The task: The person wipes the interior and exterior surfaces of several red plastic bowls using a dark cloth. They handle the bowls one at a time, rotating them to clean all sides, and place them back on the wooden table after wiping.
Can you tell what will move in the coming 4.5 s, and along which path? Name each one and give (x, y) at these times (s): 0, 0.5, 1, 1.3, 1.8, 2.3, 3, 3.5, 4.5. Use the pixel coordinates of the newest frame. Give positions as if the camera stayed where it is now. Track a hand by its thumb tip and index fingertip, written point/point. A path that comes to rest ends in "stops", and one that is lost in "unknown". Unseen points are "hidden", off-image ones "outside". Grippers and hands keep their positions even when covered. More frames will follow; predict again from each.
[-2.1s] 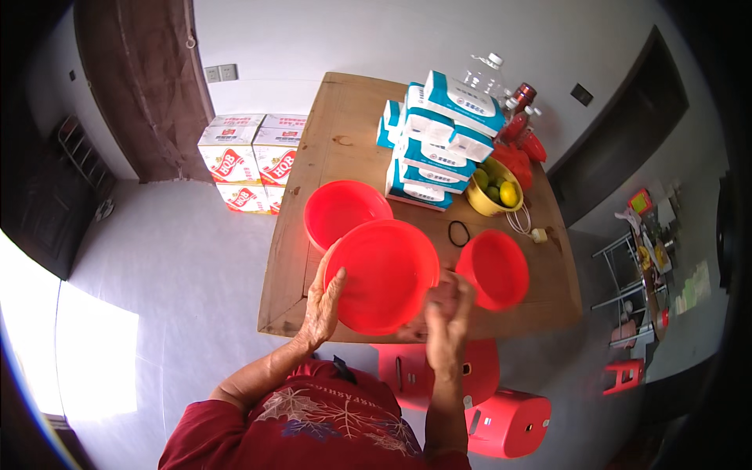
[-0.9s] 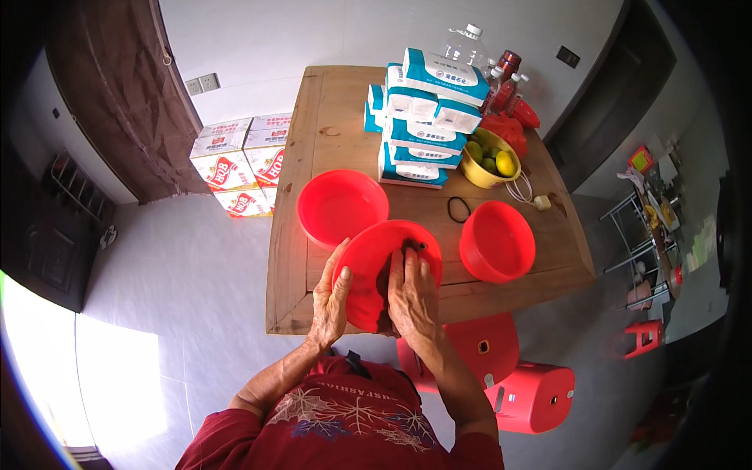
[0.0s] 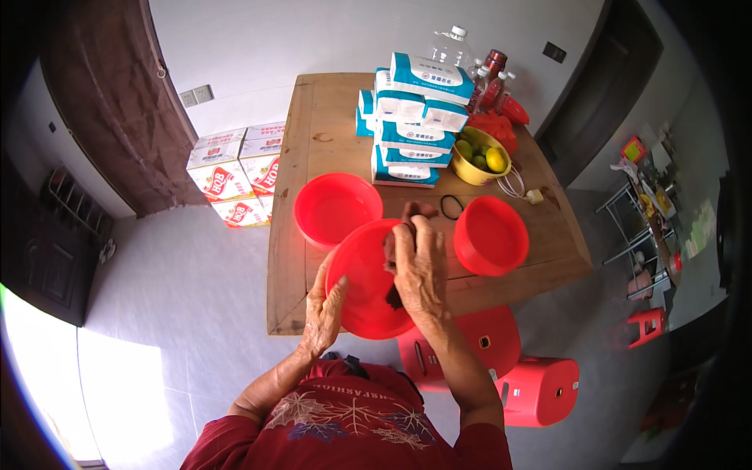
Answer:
dark brown cloth: (402, 241) (386, 289) (339, 294) (377, 269) (341, 325) (412, 294) (418, 292) (409, 291) (406, 291)
red plastic bowl: (376, 278) (383, 281) (375, 268) (372, 276) (371, 264) (313, 198) (336, 212) stops
left hand: (344, 278)/(340, 250) (335, 272)/(341, 253) (302, 275)/(329, 260) (326, 276)/(320, 244) (323, 276)/(316, 244) (264, 204)/(270, 197) (309, 208)/(285, 185) (442, 247)/(453, 234) (472, 246)/(478, 239)
right hand: (397, 251)/(402, 232) (390, 290)/(395, 264) (336, 306)/(331, 284) (377, 288)/(376, 257) (345, 333)/(328, 302) (416, 299)/(416, 273) (426, 292)/(428, 272) (415, 289)/(422, 270) (414, 290)/(422, 268)

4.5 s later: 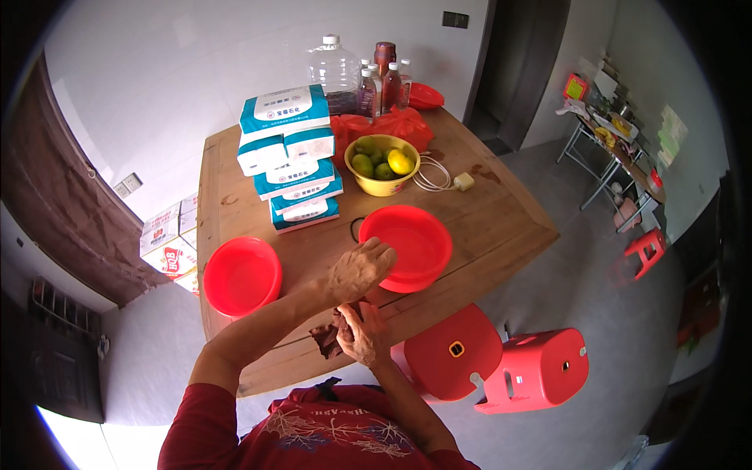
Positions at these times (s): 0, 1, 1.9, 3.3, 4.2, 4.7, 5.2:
dark brown cloth: (334, 333) (303, 332) (274, 355) (255, 378) (244, 374) (319, 313) (282, 324)
red plastic bowl: (405, 246) (303, 307) (301, 323) (284, 372) (288, 351) (277, 359) (276, 354)
left hand: (386, 269)/(388, 262) (303, 345)/(305, 341) (279, 368)/(300, 366) (293, 399)/(291, 372) (295, 403)/(283, 372) (281, 397)/(273, 368) (274, 377)/(270, 344)
right hand: (343, 328)/(342, 306) (305, 353)/(302, 329) (283, 362)/(274, 345) (270, 379)/(244, 365) (262, 385)/(238, 364) (315, 310)/(313, 300) (290, 331)/(279, 313)

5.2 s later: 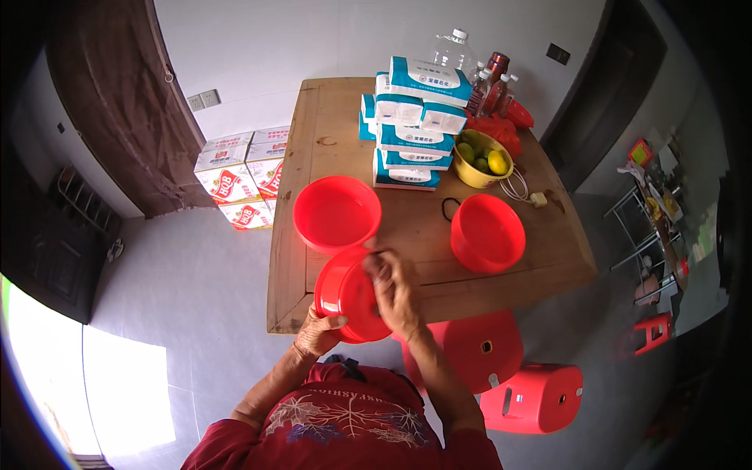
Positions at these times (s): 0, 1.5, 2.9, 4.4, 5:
dark brown cloth: (376, 267) (427, 284) (361, 277) (427, 262) (403, 268)
red plastic bowl: (355, 296) (386, 311) (402, 286) (381, 290) (370, 300)
left hand: (345, 318)/(347, 286) (367, 330)/(365, 335) (373, 337)/(374, 291) (367, 339)/(367, 314) (363, 346)/(364, 312)
right hand: (380, 276)/(378, 255) (420, 272)/(423, 261) (357, 316)/(355, 297) (418, 258)/(418, 245) (400, 265)/(399, 251)

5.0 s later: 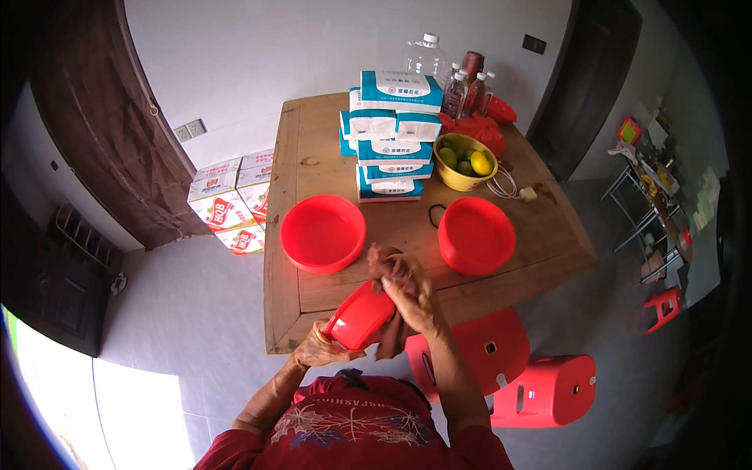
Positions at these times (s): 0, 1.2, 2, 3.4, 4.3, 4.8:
dark brown cloth: (388, 282) (398, 278) (379, 285) (362, 337) (363, 322) (386, 309)
red plastic bowl: (362, 315) (359, 307) (392, 293) (388, 287) (385, 296) (390, 306)
left hand: (360, 360)/(358, 327) (357, 352)/(354, 324) (361, 308)/(370, 285) (353, 298)/(351, 270) (352, 303)/(351, 273) (357, 304)/(358, 277)
right hand: (384, 279)/(382, 266) (393, 265)/(390, 255) (375, 307)/(379, 278) (362, 347)/(362, 323) (374, 331)/(365, 303) (398, 332)/(377, 310)

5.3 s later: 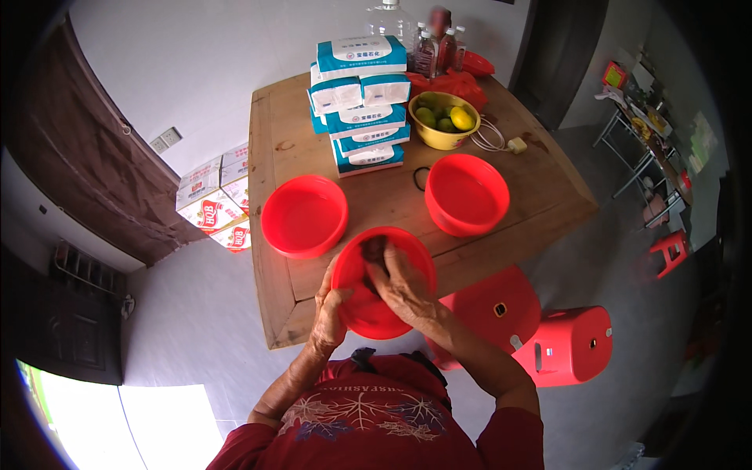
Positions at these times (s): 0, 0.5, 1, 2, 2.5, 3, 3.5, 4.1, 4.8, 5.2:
dark brown cloth: (375, 256) (365, 275) (358, 276) (418, 232) (392, 250) (401, 259) (387, 255) (342, 271) (341, 311) (378, 302)
red plastic bowl: (383, 282) (389, 283) (392, 279) (391, 287) (374, 276) (372, 286) (362, 279) (373, 281) (369, 281) (345, 282)
left hand: (345, 289)/(349, 256) (352, 285)/(353, 254) (342, 272)/(355, 254) (358, 278)/(358, 252) (346, 295)/(334, 253) (337, 298)/(338, 250) (335, 279)/(326, 243) (331, 279)/(332, 249) (322, 287)/(323, 258) (305, 288)/(297, 253)
right hand: (384, 280)/(374, 256) (375, 293)/(365, 264) (361, 291)/(350, 269) (408, 256)/(406, 227) (395, 243)/(403, 226) (399, 247)/(405, 234) (393, 264)/(383, 234) (349, 306)/(333, 279) (334, 332)/(325, 298) (389, 319)/(377, 315)

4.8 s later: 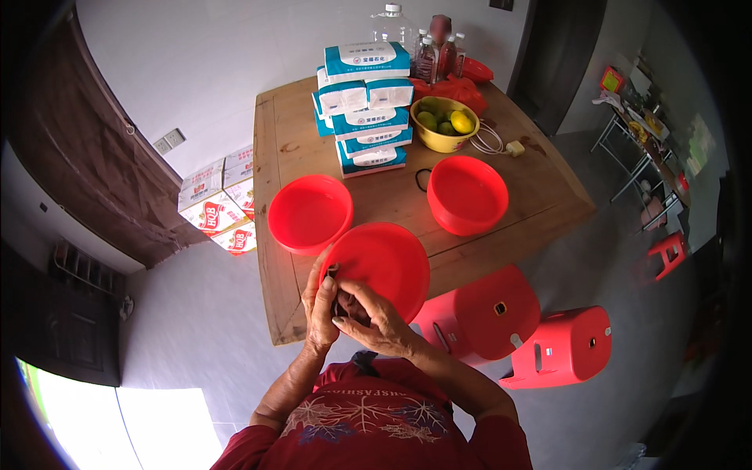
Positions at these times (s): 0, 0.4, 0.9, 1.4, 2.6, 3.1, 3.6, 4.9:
dark brown cloth: (348, 304) (383, 297) (407, 255) (382, 272) (418, 247) (417, 253) (415, 251) (447, 258)
red plastic bowl: (375, 276) (352, 276) (301, 228) (303, 206) (309, 214) stops
red plastic bowl: (468, 194) (468, 194) (468, 194) (468, 194) (468, 194) (466, 196) (472, 195) (395, 264)
left hand: (330, 280)/(330, 253) (314, 281)/(305, 248) (260, 252)/(257, 228) (262, 219)/(266, 212) (428, 192)/(416, 186) (425, 186)/(417, 190) (435, 184)/(418, 192) (355, 277)/(349, 279)
right hand: (341, 325)/(333, 291) (394, 314)/(382, 310) (404, 281)/(399, 265) (389, 296)/(383, 279) (421, 270)/(424, 253) (418, 274)/(422, 255) (417, 274)/(421, 253) (434, 257)/(445, 243)

